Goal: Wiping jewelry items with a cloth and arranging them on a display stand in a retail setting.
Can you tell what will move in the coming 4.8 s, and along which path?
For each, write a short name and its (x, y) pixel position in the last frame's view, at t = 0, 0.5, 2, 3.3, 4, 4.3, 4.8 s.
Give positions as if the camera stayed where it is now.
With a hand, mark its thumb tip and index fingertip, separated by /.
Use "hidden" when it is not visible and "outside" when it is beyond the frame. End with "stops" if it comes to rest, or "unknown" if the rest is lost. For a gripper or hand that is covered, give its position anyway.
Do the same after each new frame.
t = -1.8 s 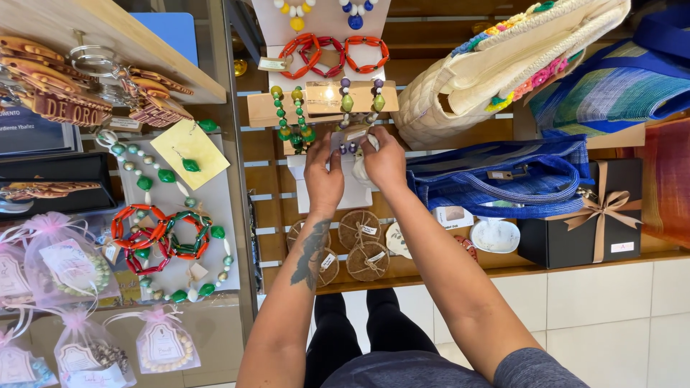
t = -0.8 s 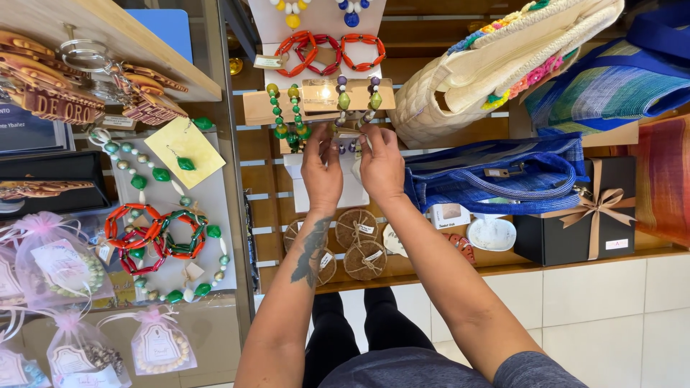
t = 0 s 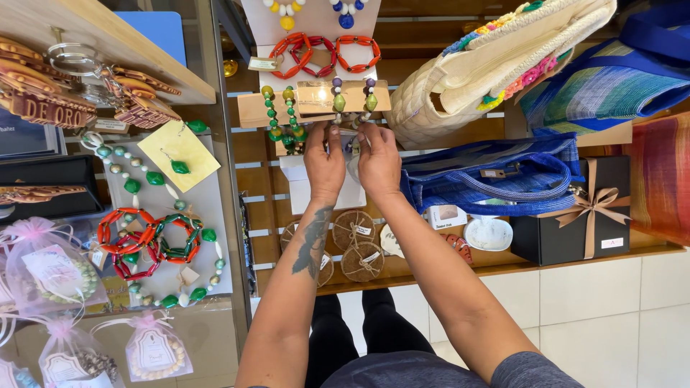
white cloth: (354, 165) (354, 167) (354, 190) (353, 166) (361, 222) (356, 217) (352, 229)
left hand: (334, 128)/(329, 117) (335, 134)/(330, 124) (330, 155)/(324, 143) (329, 147)/(329, 142) (329, 164)/(325, 154) (339, 206)/(345, 189) (245, 222)/(235, 203)
right hand: (362, 136)/(361, 128) (363, 137)/(361, 129) (360, 162)/(376, 139) (353, 161)/(346, 137) (362, 197)/(362, 188) (354, 223)/(357, 186) (355, 218)/(356, 199)

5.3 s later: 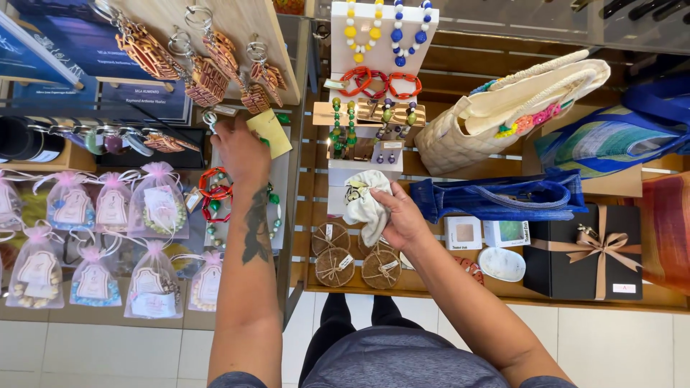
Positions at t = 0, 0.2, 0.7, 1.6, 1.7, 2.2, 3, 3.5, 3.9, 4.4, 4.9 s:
white cloth: (367, 202) (369, 202) (364, 179) (370, 178) (370, 194) (399, 227) (397, 233) (392, 228) (378, 221) (365, 205) (349, 191)
green earrings on yellow card: (271, 134) (275, 138) (271, 147) (384, 153) (366, 164) (371, 201) (377, 205) (370, 201) (357, 196) (347, 174) (340, 158)
left hand: (253, 134)/(239, 112) (254, 135)/(243, 120) (266, 151)/(263, 149) (352, 173)/(354, 154) (349, 169)/(355, 154) (359, 194)/(365, 189) (356, 211)/(361, 202) (354, 208)/(355, 199) (344, 200)/(342, 192) (334, 178)/(334, 173) (326, 161)/(325, 157)
right hand: (374, 190)/(372, 179) (377, 189)/(376, 178) (365, 178)/(371, 156) (375, 206)/(373, 179) (375, 223)/(368, 197) (394, 215)/(394, 201) (389, 213)/(392, 204) (384, 210)/(386, 200) (375, 207)/(375, 196) (361, 192)/(364, 172) (348, 175)/(355, 157)

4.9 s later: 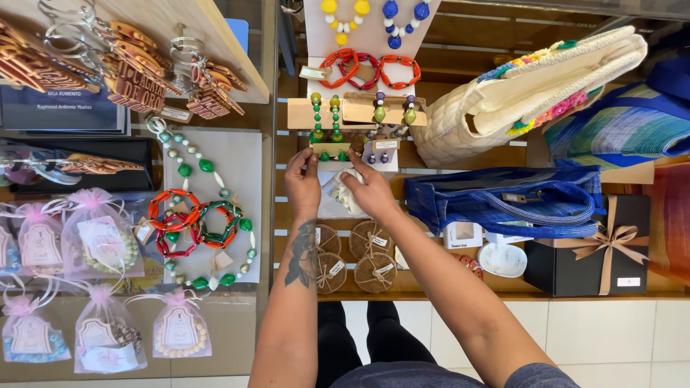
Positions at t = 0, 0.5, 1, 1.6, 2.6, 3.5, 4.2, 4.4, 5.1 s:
white cloth: (345, 194) (344, 193) (344, 194) (346, 197) (334, 170) (356, 188) (344, 174) (340, 173) (337, 170)
left hand: (315, 156)/(312, 150) (314, 156)/(310, 150) (313, 156)/(311, 149) (313, 159)/(310, 148) (315, 160)/(310, 148) (315, 145)/(305, 127) (311, 150)/(311, 135) (308, 152)/(309, 140) (309, 156)/(307, 147)
right hand: (343, 176)/(350, 150) (341, 175)/(349, 150) (340, 177)/(348, 154) (341, 182)/(351, 154) (336, 175)/(341, 151) (356, 162)/(360, 158) (345, 155)/(348, 153) (342, 153)/(344, 149) (338, 151)/(341, 146)

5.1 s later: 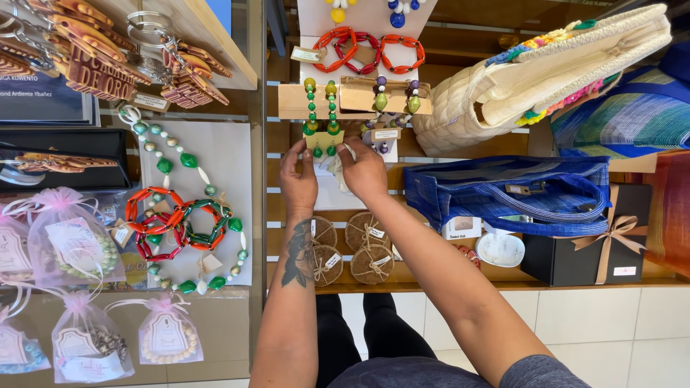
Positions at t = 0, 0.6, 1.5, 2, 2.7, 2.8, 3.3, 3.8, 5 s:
white cloth: (339, 167) (347, 190) (383, 207) (393, 208) (423, 195) (440, 179) (441, 155) (436, 152) (436, 148)
left hand: (308, 151)/(306, 141) (301, 161)/(293, 145) (327, 212)/(319, 199) (312, 169)/(297, 150) (357, 194)/(342, 169) (367, 162)/(357, 129) (373, 131)/(388, 80) (379, 133)/(383, 106) (383, 133)/(393, 92)
right hand: (340, 147)/(343, 141) (347, 169)/(357, 163) (380, 204)/(385, 187) (396, 195)/(390, 182) (428, 185)/(423, 171) (455, 147)/(448, 141) (451, 112)/(437, 120) (450, 112)/(441, 115) (452, 110)/(442, 114)

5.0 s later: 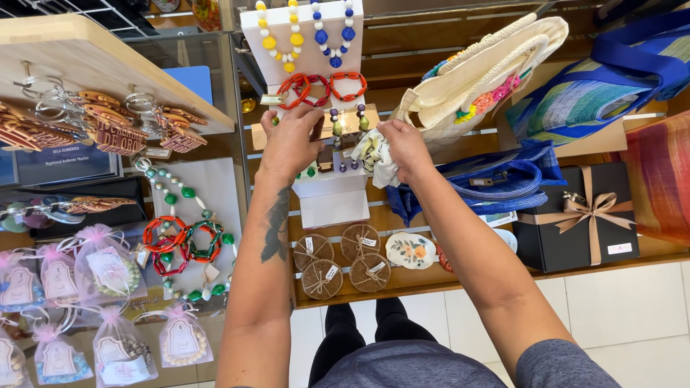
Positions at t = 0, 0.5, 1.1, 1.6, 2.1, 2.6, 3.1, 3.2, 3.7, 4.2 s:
white cloth: (375, 156) (375, 158) (331, 228) (350, 212) (298, 243) (320, 245) (327, 272) (324, 274) (311, 274) (240, 293)
dark green bracelet: (201, 240) (201, 240) (201, 240) (201, 240) (201, 240) (201, 240) (175, 241) (173, 239) (171, 255) (229, 255)
left hand: (322, 150)/(322, 118) (323, 153)/(324, 114) (307, 224)/(334, 213) (307, 235)/(300, 228) (274, 236)/(295, 230) (287, 234)/(318, 223) (181, 258)/(164, 250) (184, 258)/(171, 251) (158, 257)/(159, 252) (198, 267)/(204, 254)
right hand: (379, 124)/(374, 129) (383, 121)/(372, 128) (332, 250)/(324, 220) (354, 226)/(354, 205) (297, 258)/(297, 241) (330, 261)/(317, 237) (334, 265)/(320, 243) (332, 267)/(316, 246) (319, 263)/(301, 245) (263, 316)/(229, 302)

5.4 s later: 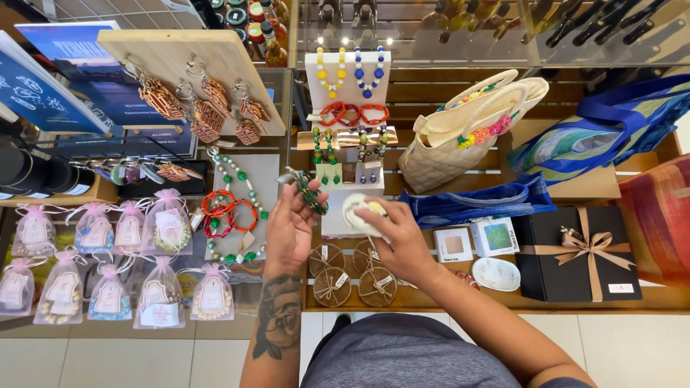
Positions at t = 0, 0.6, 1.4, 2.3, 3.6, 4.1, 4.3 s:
white cloth: (364, 214) (364, 205) (375, 244) (390, 233) (382, 239) (347, 234) (320, 235)
dark green bracelet: (309, 194) (322, 208) (350, 215) (381, 212) (365, 214) stops
left hand: (283, 188)/(306, 182) (298, 192)/(312, 199) (355, 220)/(357, 208) (372, 215)/(370, 210) (370, 228)/(368, 222) (297, 222)/(295, 210) (241, 222)/(232, 208)
right hand: (375, 235)/(357, 211) (368, 213)/(364, 188) (380, 243)/(359, 223) (394, 229)/(387, 215) (380, 232)/(377, 223) (350, 229)/(343, 216) (324, 229)/(316, 215)

